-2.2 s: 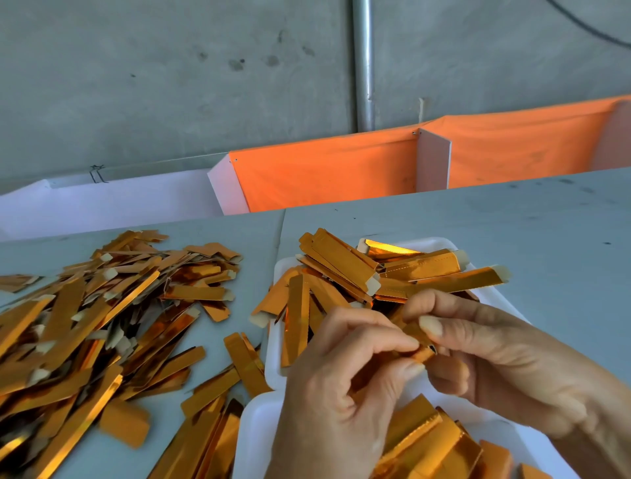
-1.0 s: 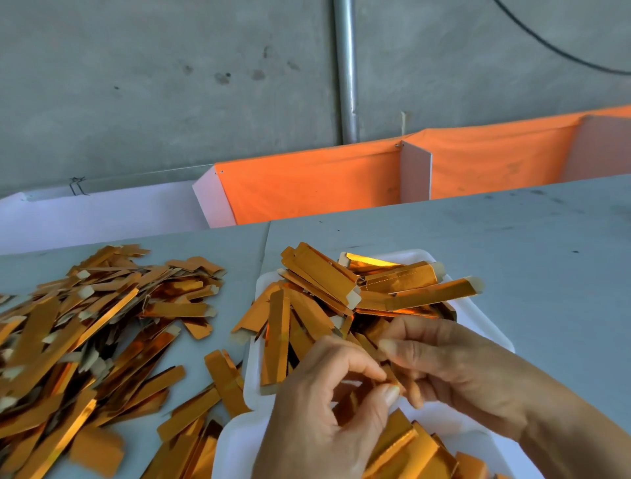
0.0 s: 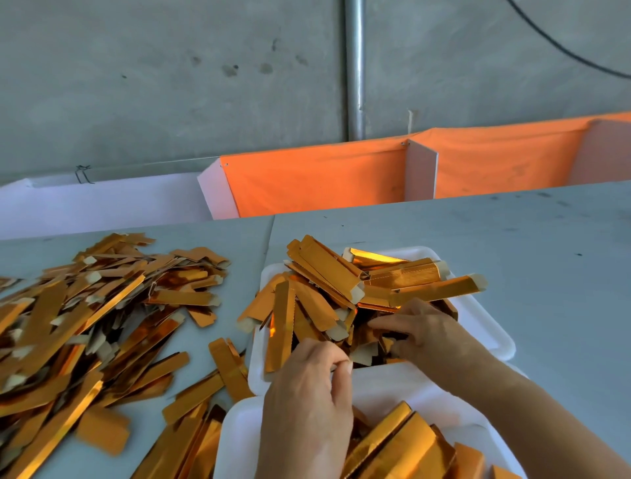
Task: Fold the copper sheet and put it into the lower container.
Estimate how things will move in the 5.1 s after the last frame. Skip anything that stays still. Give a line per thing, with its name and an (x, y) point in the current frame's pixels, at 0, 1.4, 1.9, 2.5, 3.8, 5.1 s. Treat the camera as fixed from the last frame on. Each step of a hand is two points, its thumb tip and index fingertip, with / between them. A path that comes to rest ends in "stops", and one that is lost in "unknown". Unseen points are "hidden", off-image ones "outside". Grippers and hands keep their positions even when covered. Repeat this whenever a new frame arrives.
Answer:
copper foil sheet: hidden (371, 343) (366, 335) (357, 325) (385, 352) (374, 343)
left hand: (349, 344)/(357, 352) (362, 350)/(355, 333) (358, 355)/(365, 336) (373, 351)/(371, 327) (385, 376)/(367, 336) (390, 357)/(375, 289)
right hand: (385, 332)/(360, 313) (402, 312)/(394, 280) (383, 349)/(377, 351) (374, 339)/(363, 333) (433, 257)/(396, 270) (421, 348)/(394, 325)

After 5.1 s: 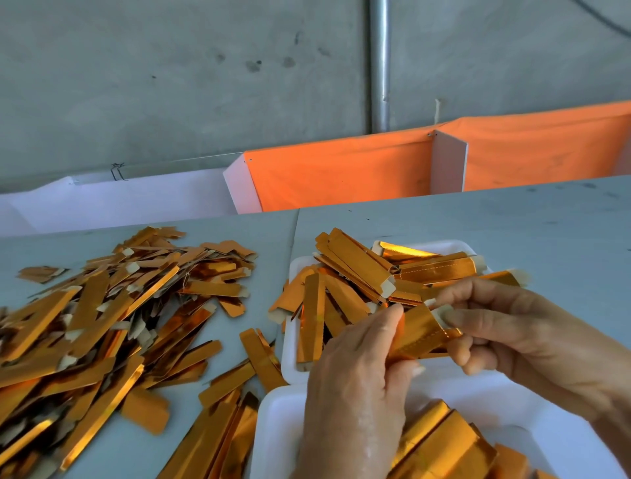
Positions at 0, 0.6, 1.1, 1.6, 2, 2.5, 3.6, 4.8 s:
copper foil sheet: (414, 336) (419, 332) (424, 336) (418, 349) (402, 338) (414, 344) (416, 356) (425, 348)
left hand: (430, 352)/(414, 281) (439, 351)/(430, 284) (411, 349)/(429, 303) (438, 373)/(442, 303) (418, 355)/(414, 325) (424, 366)/(430, 331) (426, 374)/(436, 332) (417, 366)/(440, 331)
right hand: (471, 342)/(434, 318) (452, 317)/(430, 307) (457, 307)/(451, 322) (436, 320)/(443, 330) (461, 339)/(434, 327) (437, 344)/(450, 328) (444, 350)/(445, 342) (447, 345)/(436, 331)

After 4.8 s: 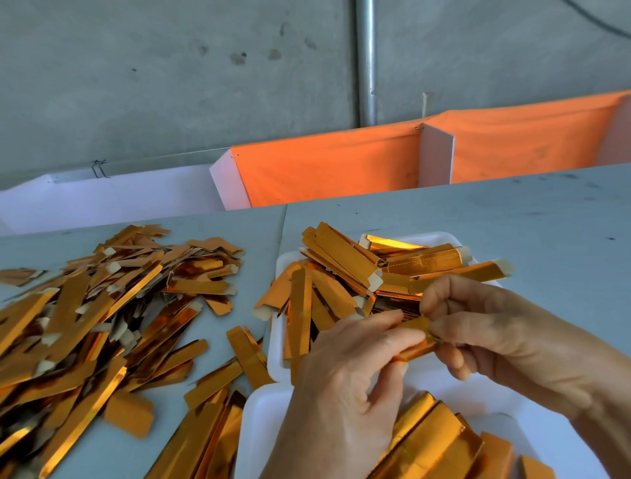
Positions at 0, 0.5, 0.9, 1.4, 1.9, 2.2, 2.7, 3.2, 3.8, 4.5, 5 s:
copper foil sheet: (409, 341) (407, 331) (408, 332) (408, 340) (411, 335) (422, 335) (407, 345) (410, 343) (383, 311) (402, 333) (411, 336)
left hand: (402, 359)/(424, 323) (395, 355)/(427, 327) (400, 357)/(432, 329) (406, 360)/(421, 312) (399, 360)/(433, 332) (413, 364)/(442, 322) (415, 365)/(441, 319) (408, 363)/(426, 269) (366, 328)/(376, 269) (401, 334)/(399, 277) (424, 343)/(408, 275)
right hand: (431, 337)/(420, 323) (423, 343)/(411, 321) (434, 341)/(420, 327) (437, 332)/(429, 321) (419, 329)/(425, 332) (447, 324)/(427, 312) (447, 327)/(432, 328) (429, 323)/(368, 337) (371, 358)/(394, 335) (396, 338)/(402, 330) (408, 319)/(406, 332)

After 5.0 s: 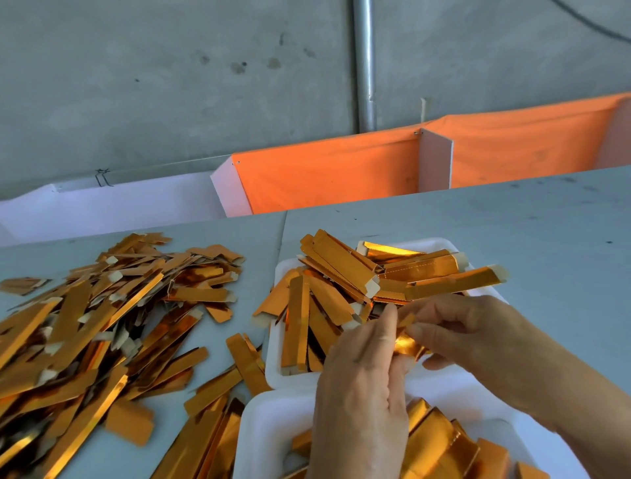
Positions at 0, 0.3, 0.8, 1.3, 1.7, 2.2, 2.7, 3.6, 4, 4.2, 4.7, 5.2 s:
copper foil sheet: (404, 343) (405, 349) (407, 344) (412, 358) (408, 352) (391, 352) (400, 357) (394, 348) (384, 347) (378, 343) (379, 348) (386, 353)
left hand: (416, 350)/(401, 283) (428, 354)/(387, 280) (414, 341)/(400, 283) (406, 342)/(417, 313) (450, 358)/(411, 292) (416, 364)/(411, 322) (425, 389)/(421, 326) (417, 383)/(418, 323) (415, 374)/(409, 317) (407, 369)/(402, 314) (409, 372)/(404, 311) (413, 377)/(415, 318)
right hand: (402, 327)/(399, 340) (402, 318)/(394, 336) (407, 338)/(402, 336) (427, 360)/(412, 346) (423, 356)/(406, 339) (421, 340)/(406, 342) (427, 324)/(426, 343) (415, 318)/(413, 327) (413, 337)/(416, 336) (412, 331)/(408, 331) (421, 306)/(420, 328) (418, 335)/(411, 335)

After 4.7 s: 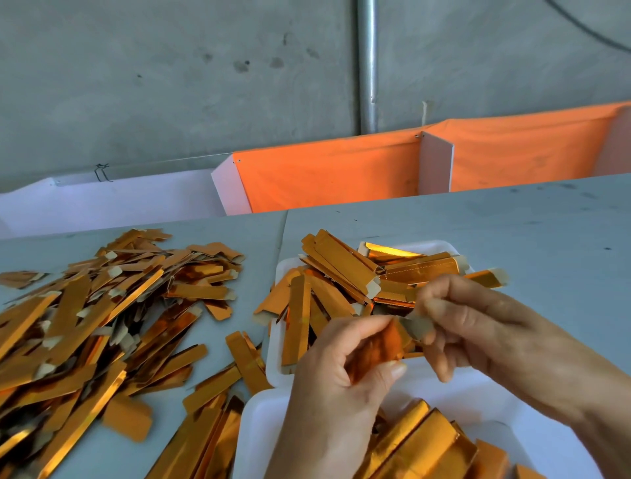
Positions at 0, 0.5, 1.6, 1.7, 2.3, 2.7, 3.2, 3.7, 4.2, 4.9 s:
copper foil sheet: (383, 348) (390, 352) (396, 357) (396, 356) (397, 354) (404, 356) (412, 435) stops
copper foil sheet: hidden hidden hidden hidden hidden hidden hidden hidden (386, 296) (415, 335)
left hand: (412, 373)/(408, 312) (416, 377)/(419, 318) (409, 370)/(427, 354) (405, 370)/(422, 349) (421, 376)/(429, 338) (421, 383)/(429, 351) (376, 330)/(368, 352) (341, 338)/(351, 333) (376, 333)/(338, 276) (416, 394)/(393, 339)
right hand: (425, 307)/(423, 329) (422, 336)/(415, 336) (409, 341)/(411, 334) (422, 344)/(416, 338) (438, 337)/(414, 327) (433, 342)/(424, 342) (426, 294)/(411, 306) (333, 332)/(323, 332) (437, 291)/(433, 292) (457, 318)/(440, 314)

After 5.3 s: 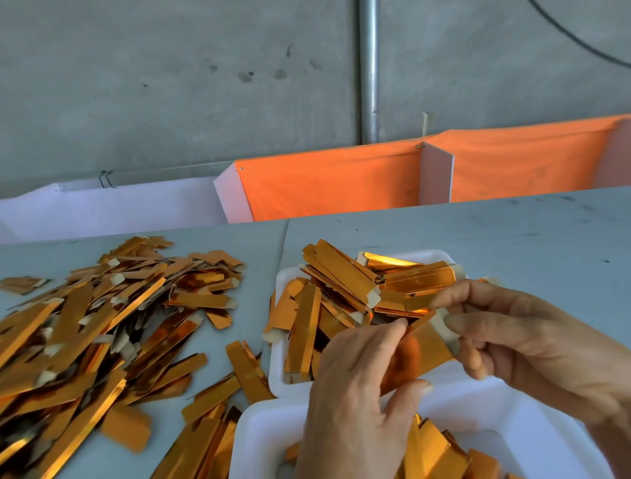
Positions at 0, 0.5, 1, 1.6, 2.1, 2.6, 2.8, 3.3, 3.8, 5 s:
copper foil sheet: (414, 353) (412, 361) (396, 352) (409, 345) (402, 354) (416, 385) (416, 387) (406, 371) (399, 356) (397, 364)
left hand: (447, 392)/(420, 310) (438, 386)/(434, 339) (424, 372)/(410, 315) (422, 364)/(413, 300) (416, 358)/(411, 361) (415, 367)/(426, 346) (410, 363)/(421, 357) (446, 394)/(413, 321) (423, 374)/(419, 337) (426, 392)/(420, 324)
right hand: (473, 348)/(429, 317) (458, 346)/(432, 328) (403, 353)/(397, 346) (422, 340)/(403, 336) (418, 350)/(412, 335) (421, 346)/(413, 349) (417, 350)/(426, 363) (404, 338)/(414, 349) (430, 302)/(418, 328) (421, 335)/(424, 338)

